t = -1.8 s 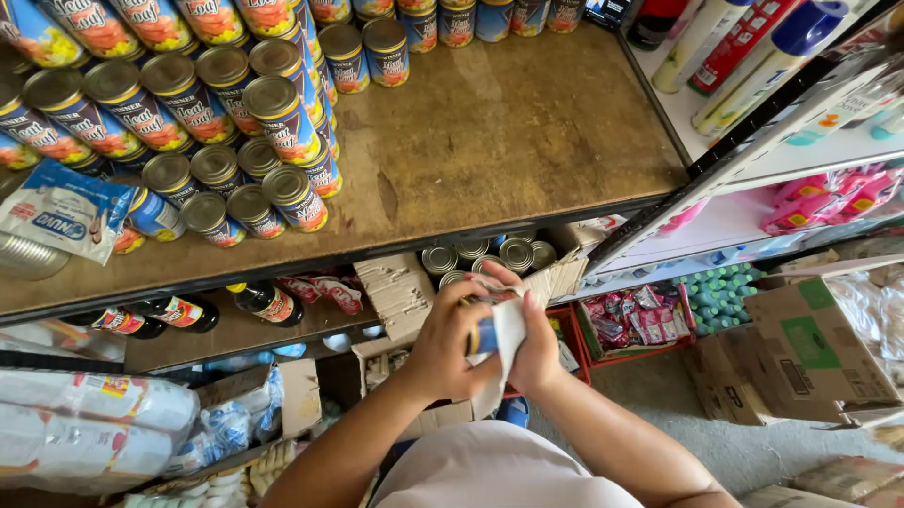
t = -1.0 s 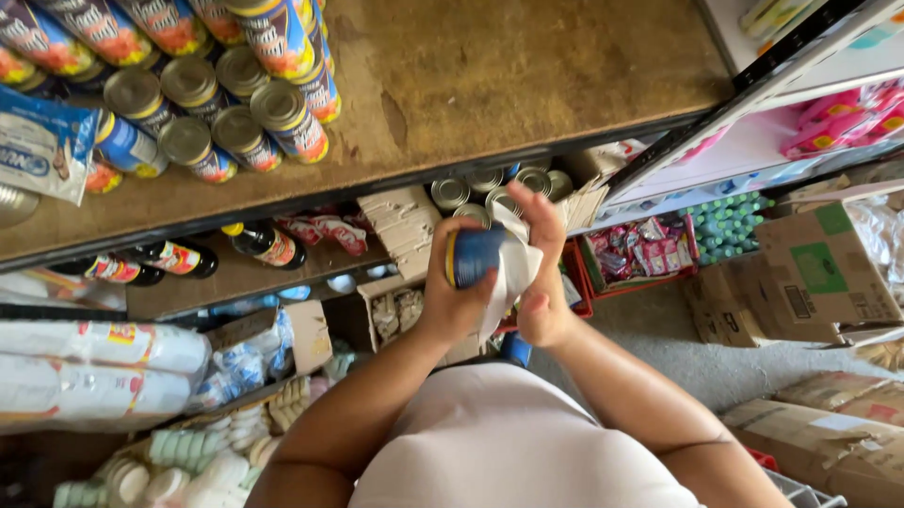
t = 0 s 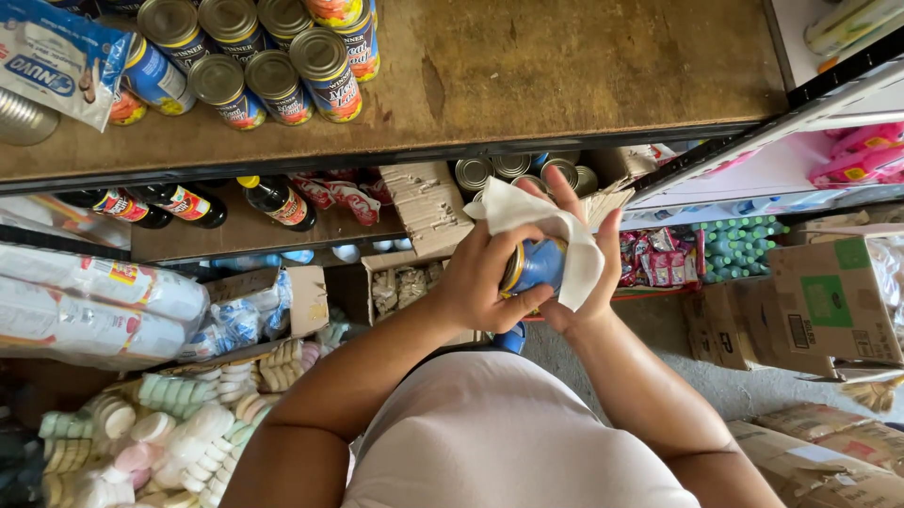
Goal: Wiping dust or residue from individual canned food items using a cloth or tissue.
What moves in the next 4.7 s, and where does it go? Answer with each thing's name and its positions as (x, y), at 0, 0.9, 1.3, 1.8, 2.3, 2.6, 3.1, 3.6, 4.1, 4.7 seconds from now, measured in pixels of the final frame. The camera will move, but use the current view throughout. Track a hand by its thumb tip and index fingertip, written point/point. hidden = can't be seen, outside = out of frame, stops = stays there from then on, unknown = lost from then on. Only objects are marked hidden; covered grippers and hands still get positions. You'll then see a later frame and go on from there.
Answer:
blue-labelled meat loaf can: (534, 265) (548, 236) (575, 273) (564, 276) (552, 294) (537, 327) (429, 303) (434, 307) (462, 300) (516, 245)
white wet wipe: (548, 230) (563, 204) (550, 203) (575, 226) (582, 245) (542, 305) (447, 247) (513, 269) (559, 267) (534, 236)
left hand: (561, 297)/(550, 228) (585, 281)/(544, 198) (588, 296)/(577, 225) (586, 325)/(588, 244) (579, 353)/(585, 278) (520, 374)/(589, 232) (418, 356)/(456, 191) (428, 363)/(428, 211) (458, 337)/(462, 228) (515, 281)/(566, 240)
right hand: (625, 216)/(553, 171) (588, 242)/(571, 220) (632, 253)/(576, 218) (570, 343)/(561, 298) (570, 366)/(548, 315) (567, 410)/(561, 375) (459, 355)/(446, 310) (580, 255)/(544, 255) (616, 317)/(581, 260) (509, 345)/(583, 222)

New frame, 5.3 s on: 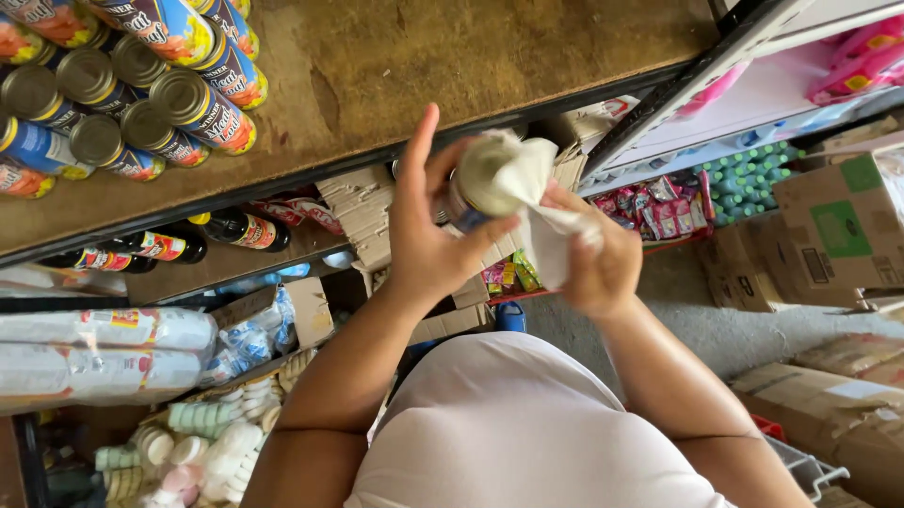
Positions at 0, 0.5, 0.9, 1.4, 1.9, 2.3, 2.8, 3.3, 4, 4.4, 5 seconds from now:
blue-labelled meat loaf can: (483, 183) (532, 161) (652, 173) (539, 69) outside outside outside hidden hidden hidden hidden
white wet wipe: (544, 205) (655, 185) (652, 189) (695, 204) (731, 200) (731, 206) (729, 215) (693, 198) (707, 187) (751, 204) (737, 244)
left hand: (526, 222)/(430, 108) (451, 149)/(482, 111) (560, 174)/(565, 131) (463, 37)/(475, 6) outside outside outside unknown
right hand: (585, 243)/(539, 204) (720, 178)/(676, 152) (724, 183)/(671, 158) (754, 202)/(739, 173) (787, 198)/(753, 172) (787, 206)/(756, 180) (781, 216)/(751, 190) (745, 190)/(724, 153) (769, 191)/(731, 154) (807, 214)/(780, 172) (793, 267)/(767, 228)

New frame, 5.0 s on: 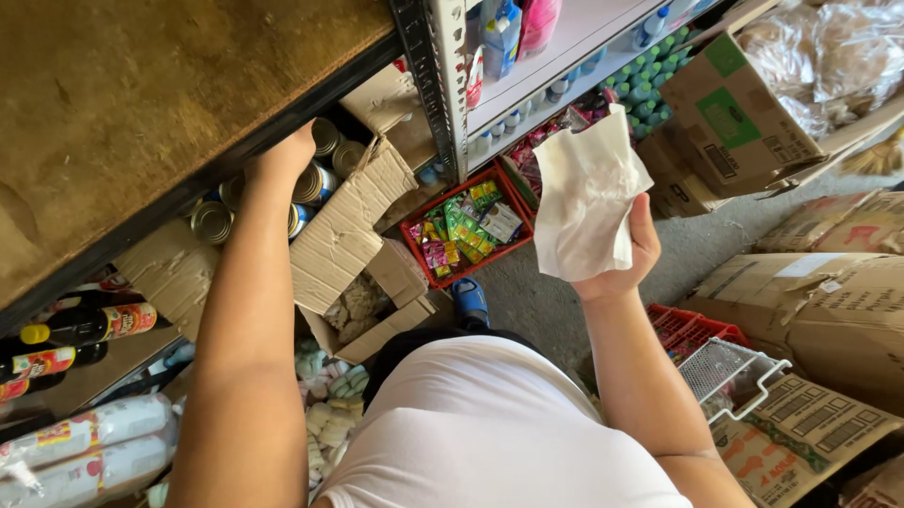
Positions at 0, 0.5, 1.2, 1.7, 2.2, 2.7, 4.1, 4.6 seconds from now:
white wet wipe: (586, 195) (538, 191) (244, 277) (159, 331) (120, 425) (141, 395) (316, 262) (324, 246)
blue-labelled meat loaf can: hidden (330, 145) (287, 318) (156, 367) (199, 416) (155, 398) hidden hidden
left hand: (321, 115)/(298, 107) (318, 128)/(304, 125) (313, 354)/(268, 263) (157, 414)/(172, 308) (195, 420)/(224, 383) (139, 421)/(191, 355) (329, 300)/(311, 256) (393, 257)/(355, 204)
right hand: (648, 204)/(609, 170) (601, 187)/(556, 165) (291, 303)/(263, 197) (212, 372)/(164, 301) (136, 478)/(157, 444) (124, 443)/(165, 376) (338, 283)/(322, 186) (368, 284)/(330, 234)

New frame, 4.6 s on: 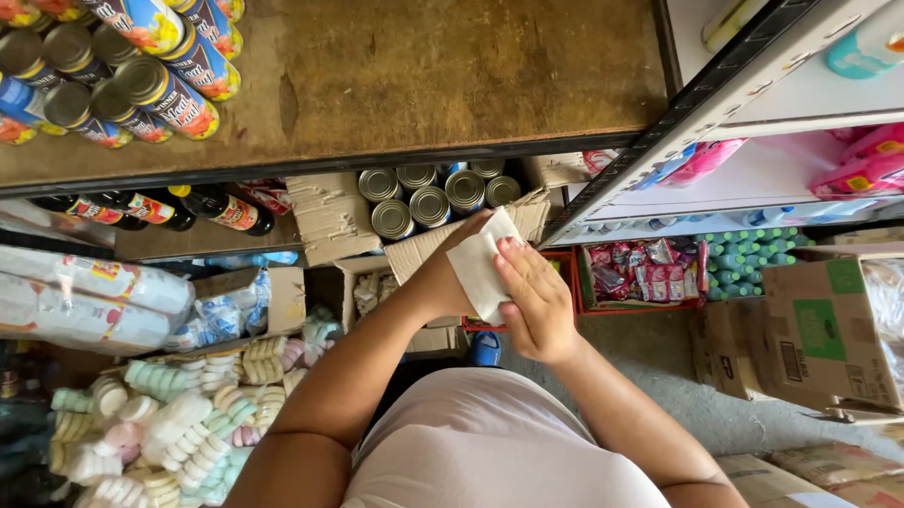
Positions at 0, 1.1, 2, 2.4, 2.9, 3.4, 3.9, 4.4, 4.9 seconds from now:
white wet wipe: (484, 264) (359, 279) (300, 273) (354, 272) (398, 271) (488, 255) (531, 249) (528, 270) (458, 269)
blue-labelled meat loaf can: hidden (353, 293) (277, 280) (331, 277) (389, 273) (463, 267) (510, 256) (519, 238) (451, 217)
left hand: (508, 297)/(501, 241) (394, 318)/(376, 231) (234, 291)/(280, 229) (306, 288)/(331, 238) (372, 237)/(417, 212) (469, 254)/(485, 210) (514, 252)/(522, 202) (506, 227)/(529, 173) (432, 209)/(450, 166)
right hand: (504, 311)/(493, 257) (386, 310)/(394, 230) (301, 298)/(330, 233) (343, 290)/(374, 235) (409, 321)/(418, 243) (507, 288)/(517, 226) (540, 275)/(565, 215) (548, 301)/(555, 218) (470, 319)/(473, 242)

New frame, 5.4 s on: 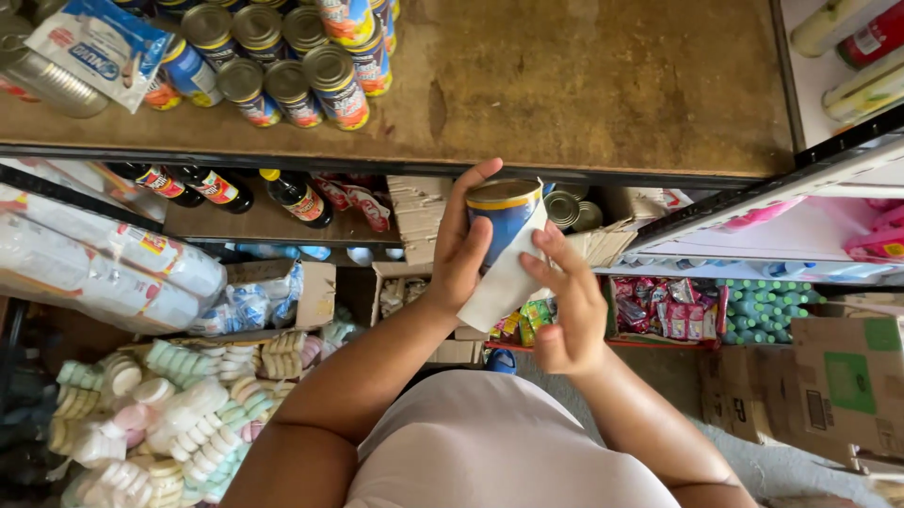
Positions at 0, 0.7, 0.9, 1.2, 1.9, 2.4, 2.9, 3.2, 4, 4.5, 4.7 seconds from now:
white wet wipe: (508, 278) (392, 313) (380, 326) (379, 330) (462, 283) (545, 296) (625, 308) (640, 305) (590, 331) (484, 279) (451, 289)
blue-labelled meat loaf can: (503, 222) (381, 241) (380, 253) (377, 258) (434, 273) (530, 268) (613, 267) (613, 291) (562, 286) (461, 273) (424, 254)
left hand: (483, 225)/(496, 163) (357, 259)/(391, 174) (357, 257)/(389, 189) (357, 260)/(390, 201) (423, 264)/(447, 218) (511, 267)/(532, 211) (601, 275)/(602, 212) (635, 295)/(632, 232) (549, 278)/(568, 221) (458, 268)/(484, 216) (421, 256)/(454, 203)
right hand: (544, 325)/(523, 255) (405, 318)/(438, 247) (401, 347)/(438, 250) (368, 347)/(425, 261) (419, 335)/(467, 257) (514, 370)/(538, 294) (609, 388)/(619, 290) (633, 389)/(643, 273) (586, 363)/(592, 253) (454, 348)/(487, 242) (428, 339)/(463, 253)

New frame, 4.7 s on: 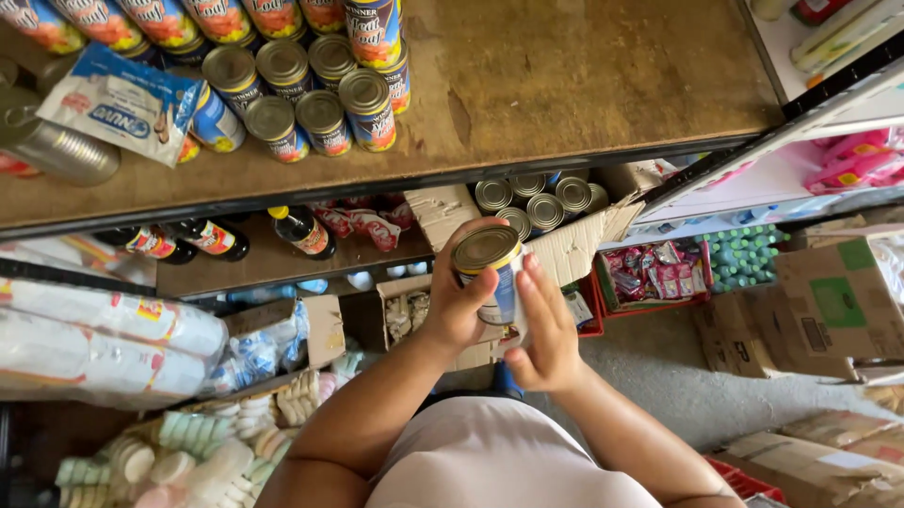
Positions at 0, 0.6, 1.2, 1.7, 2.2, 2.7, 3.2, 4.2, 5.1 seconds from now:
white wet wipe: (520, 303) (483, 325) (494, 319) (570, 299) (638, 313) (640, 313) (620, 275) (509, 286) (491, 287)
blue-labelled meat loaf can: (490, 275) (467, 271) (485, 270) (551, 262) (629, 263) (632, 256) (605, 241) (498, 231) (494, 225)
left hand: (495, 277)/(503, 220) (471, 264)/(489, 226) (472, 259)/(499, 219) (549, 253)/(557, 209) (640, 251)/(623, 224) (606, 240)/(612, 215) (586, 232)/(592, 230) (461, 203)/(508, 224) (448, 191)/(502, 216)
right hand: (509, 357)/(522, 267) (484, 354)/(501, 262) (481, 357)/(515, 255) (561, 353)/(575, 246) (615, 353)/(632, 262) (627, 342)/(625, 266) (599, 350)/(638, 256) (503, 305)/(518, 220) (486, 356)/(474, 287)

